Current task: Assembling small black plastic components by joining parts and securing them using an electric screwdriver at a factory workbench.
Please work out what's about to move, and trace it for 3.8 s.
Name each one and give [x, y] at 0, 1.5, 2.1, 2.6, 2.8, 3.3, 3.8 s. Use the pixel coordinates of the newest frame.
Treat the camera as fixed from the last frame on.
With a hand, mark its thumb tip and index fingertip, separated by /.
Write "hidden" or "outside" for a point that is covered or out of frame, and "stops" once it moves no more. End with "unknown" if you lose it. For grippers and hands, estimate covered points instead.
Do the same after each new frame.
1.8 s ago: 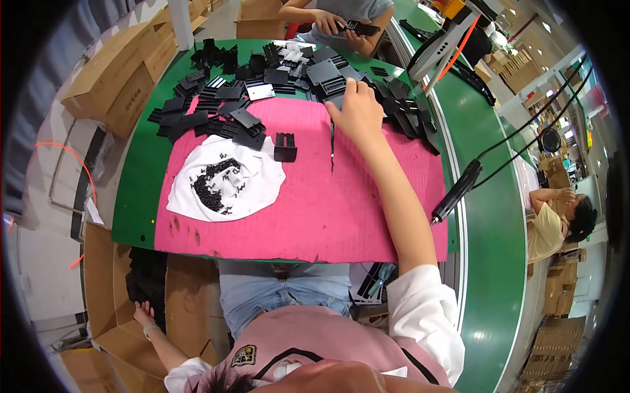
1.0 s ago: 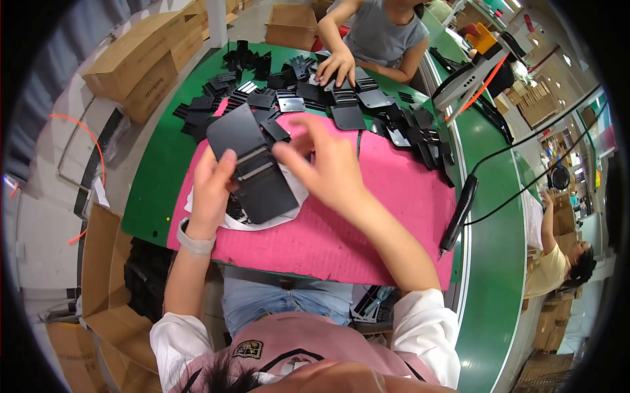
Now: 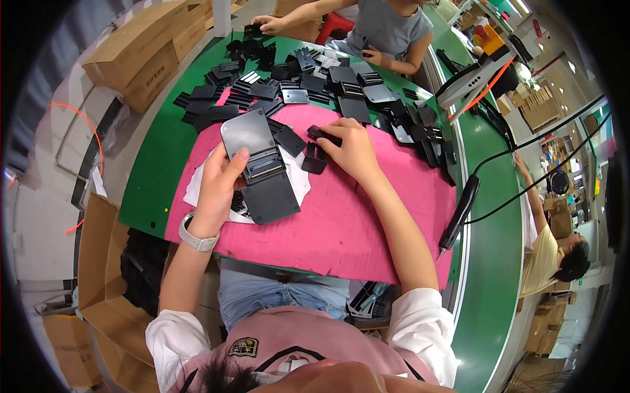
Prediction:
black electric screwdriver: [461, 212] [461, 212] [457, 206] [497, 211] [490, 221] [476, 214] [478, 189]
black hinged plastic stand: [261, 166] [363, 204] stops
small black slotted plate: [323, 136] [369, 199] stops
left hand: [245, 148]/[253, 141] [237, 162]/[233, 161] [229, 160]/[226, 159] [340, 182]/[339, 192] [351, 192]/[353, 196] [351, 200]/[351, 199] [347, 194]/[346, 195]
right hand: [323, 141]/[326, 128] [443, 210]/[449, 203] [449, 202]/[462, 200] [527, 238]/[513, 165] [522, 252]/[518, 200] [500, 231]/[487, 190] [460, 185]/[455, 164]

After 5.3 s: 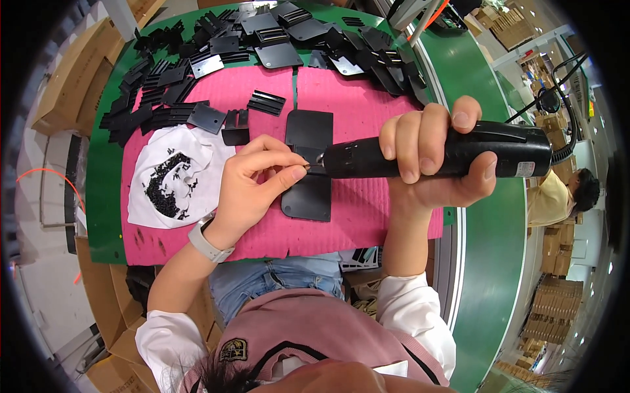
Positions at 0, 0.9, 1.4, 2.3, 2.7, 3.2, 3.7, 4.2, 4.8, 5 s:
black electric screwdriver: [438, 152] [415, 127] [379, 109] [349, 95] [353, 105] [439, 148] [446, 158] stops
black hinged plastic stand: [308, 165] [309, 165] [307, 166] [305, 170] [306, 170] [293, 174] [303, 170] [214, 194] [134, 249] [93, 279]
small black slotted plate: [307, 155] [309, 160] [311, 165] [311, 167] [312, 167] [298, 169] hidden hidden hidden hidden
left hand: [300, 171]/[304, 165] [282, 160]/[282, 159] [294, 166]/[285, 175] [295, 169]/[284, 178] [295, 168]/[283, 178] [210, 168]/[209, 165] [195, 181]/[193, 176] [270, 219]/[231, 164] [99, 258]/[105, 218] [83, 282]/[83, 271]
right hand: [499, 168]/[466, 120] [425, 130]/[388, 93] [341, 117]/[344, 92] [306, 120]/[311, 101] [298, 132]/[312, 111] [382, 167]/[395, 103] [321, 157]/[299, 142] [246, 202]/[246, 132] [268, 190]/[244, 185] [359, 93]/[371, 70]

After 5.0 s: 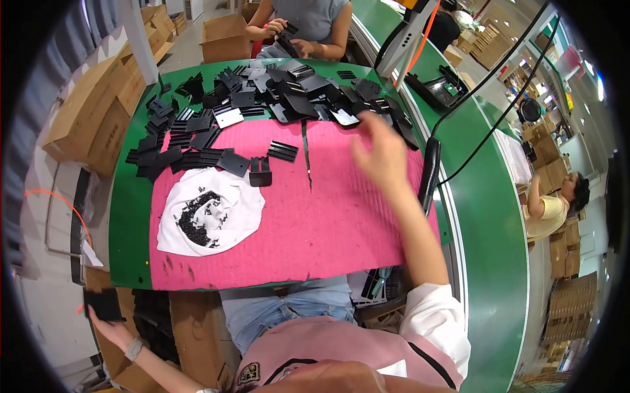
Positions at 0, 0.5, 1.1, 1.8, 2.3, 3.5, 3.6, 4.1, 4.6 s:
black electric screwdriver: [429, 175] [429, 175] [429, 175] [429, 175] [429, 175] [426, 181] [424, 179] [398, 138] [388, 160]
black hinged plastic stand: [403, 123] [412, 107] [252, 172] [292, 184] [297, 199] [305, 201] stops
small black slotted plate: [282, 151] [282, 151] [282, 151] [299, 185] [299, 190] [308, 197] stops
left hand: [94, 306]/[94, 297] [95, 299]/[95, 289] [236, 159]/[241, 144] [280, 168]/[287, 157] [303, 195]/[297, 172] [202, 189]/[198, 187] [211, 185]/[208, 183] [298, 192]/[302, 195] [296, 204]/[299, 199]
right hand: [359, 140]/[366, 120] [404, 115]/[428, 111] [282, 165]/[293, 127] [307, 173]/[299, 167] [306, 173]/[305, 164] [427, 175]/[447, 167] [420, 171]/[441, 162] [459, 130]/[417, 89] [454, 157]/[422, 120]

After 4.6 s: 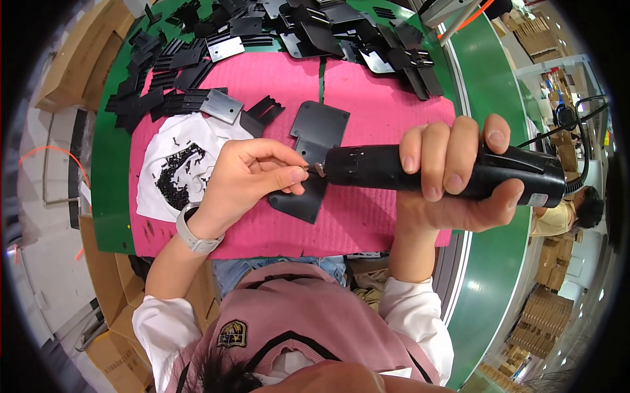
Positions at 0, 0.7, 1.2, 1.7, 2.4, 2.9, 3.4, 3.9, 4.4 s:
black electric screwdriver: [443, 170] [450, 162] [441, 157] [437, 153] [438, 176] [431, 175] [437, 140] [417, 140] [386, 106]
left hand: [297, 172]/[301, 164] [281, 152]/[282, 133] [292, 158]/[296, 150] [293, 158]/[295, 152] [305, 183]/[302, 180] [306, 185]/[300, 178] [296, 158]/[293, 140] stops
right hand: [522, 194]/[505, 128] [483, 179]/[464, 114] [380, 164]/[389, 119] [369, 155]/[381, 127] [513, 206]/[498, 154] [499, 203]/[482, 146] [484, 141]/[450, 93] [421, 147]/[394, 95] [307, 136]/[321, 91]

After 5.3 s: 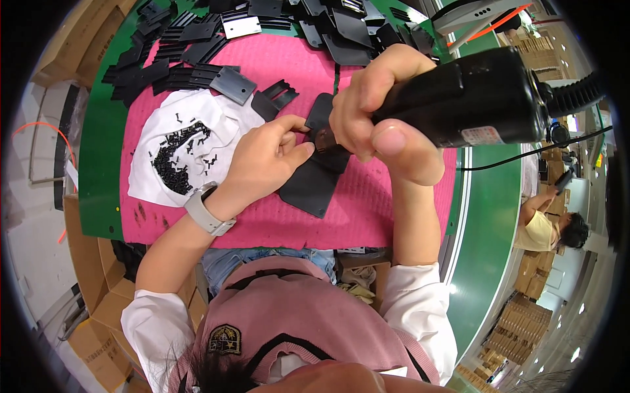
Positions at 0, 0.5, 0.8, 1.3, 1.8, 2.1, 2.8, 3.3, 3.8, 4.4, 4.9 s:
black electric screwdriver: [438, 106] [438, 114] [446, 136] [452, 156] [460, 173] stops
black hinged plastic stand: [320, 157] [317, 159] [317, 155] [324, 166] [222, 176] [82, 213] hidden hidden hidden hidden hidden
black hinged plastic stand: hidden hidden hidden outside outside outside [352, 10] [114, 177] [159, 152] [259, 139] [333, 167]
small black slotted plate: [231, 84] [231, 84] [231, 84] [231, 84] [231, 84] [231, 84] [231, 84] [231, 84] [236, 77] [276, 138] [339, 163]
left hand: [308, 148]/[304, 132] [307, 148]/[303, 134] [306, 146]/[298, 128] [298, 187]/[303, 159] [197, 191]/[204, 145] [53, 223]/[62, 199] [83, 222]/[89, 221] [126, 191]/[113, 135] [149, 147]/[160, 117] [257, 157]/[259, 115] [182, 137]/[174, 134]
right hand: [371, 127]/[365, 91] [374, 141]/[372, 95] [402, 164]/[398, 106] [423, 167]/[460, 129] [249, 220]/[257, 185] [238, 169]/[235, 119] [335, 21]/[377, 5] [176, 205]/[162, 142] [254, 79]/[243, 63] [293, 131]/[307, 111] [355, 163]/[366, 148]

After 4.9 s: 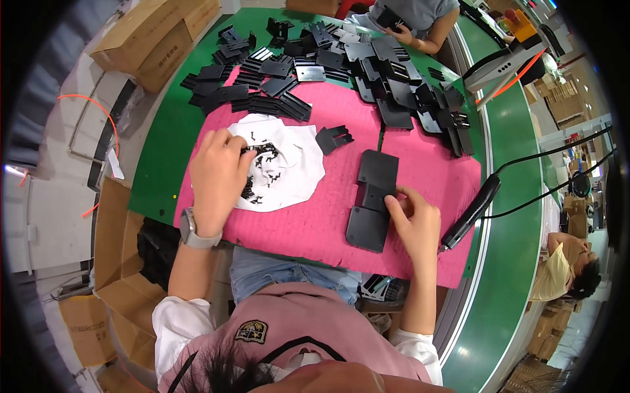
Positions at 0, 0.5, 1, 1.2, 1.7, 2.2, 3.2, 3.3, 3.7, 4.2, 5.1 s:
black electric screwdriver: [471, 211] [471, 211] [467, 202] [482, 189] [477, 219] [473, 214] [476, 180] [475, 180] [472, 189] [471, 199] [494, 194]
left hand: [254, 152]/[247, 147] [250, 153]/[245, 150] [250, 141]/[251, 140] [326, 176]/[329, 176] [356, 187]/[364, 188] [358, 201]/[362, 187] [363, 196]/[368, 178] [362, 196]/[368, 178] [362, 195]/[365, 179] [363, 192]/[367, 184] [363, 201]/[355, 172]
right hand: [391, 200]/[401, 189] [453, 206]/[459, 202] [466, 189]/[477, 188] [498, 193]/[489, 147] [521, 283]/[517, 208] [517, 272]/[505, 200] [432, 204]/[424, 158] [430, 205]/[422, 159] [427, 209]/[418, 162] [528, 220]/[505, 172] [504, 207]/[471, 166]

